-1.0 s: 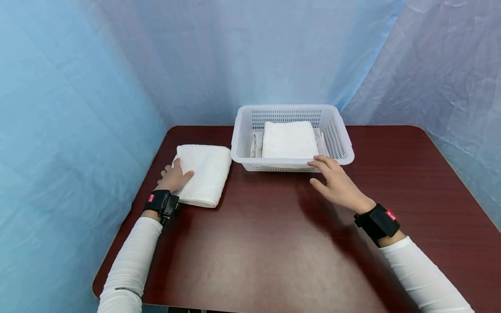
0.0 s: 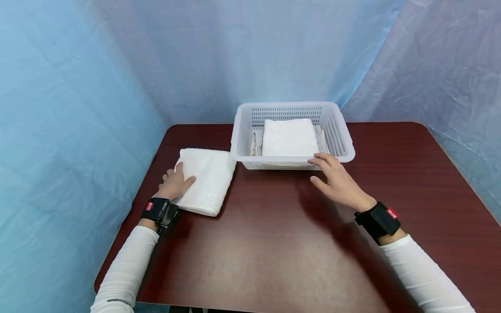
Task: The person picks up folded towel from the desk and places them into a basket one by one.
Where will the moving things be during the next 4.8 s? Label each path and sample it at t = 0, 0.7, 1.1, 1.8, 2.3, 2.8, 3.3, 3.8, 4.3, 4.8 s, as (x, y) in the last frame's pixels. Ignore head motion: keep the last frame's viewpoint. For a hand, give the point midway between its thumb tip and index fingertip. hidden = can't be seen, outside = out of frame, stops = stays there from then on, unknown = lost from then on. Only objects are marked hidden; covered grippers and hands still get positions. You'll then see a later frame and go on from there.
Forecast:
folded white towel: (205, 181) (207, 184) (209, 185) (211, 188) (214, 191) (218, 193) (224, 197) (232, 200) (236, 203) (240, 207)
left hand: (189, 170) (191, 172) (192, 174) (194, 175) (197, 177) (201, 180) (208, 183) (216, 186) (220, 188) (223, 192)

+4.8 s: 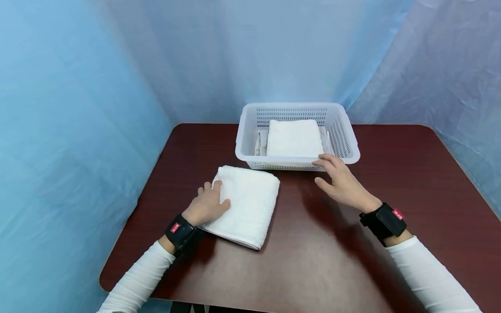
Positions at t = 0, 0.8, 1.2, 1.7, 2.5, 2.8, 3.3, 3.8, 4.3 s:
folded white towel: (243, 206) (249, 209) (256, 211) (264, 215) (273, 219) (275, 219) stops
left hand: (227, 190) (230, 195) (236, 198) (244, 200) (254, 203) (256, 204) (256, 203) (256, 202) (258, 209)
right hand: (316, 172) (317, 178) (311, 190) (307, 200) (309, 199) (309, 199) (305, 200) (299, 203) (301, 207)

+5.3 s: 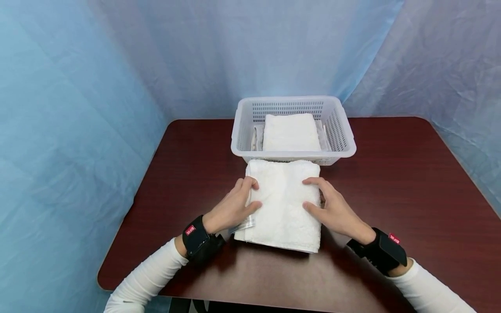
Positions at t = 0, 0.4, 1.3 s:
folded white towel: (280, 205) (282, 198) (286, 190)
left hand: (260, 197) (261, 191) (263, 183)
right hand: (305, 193) (308, 188) (312, 179)

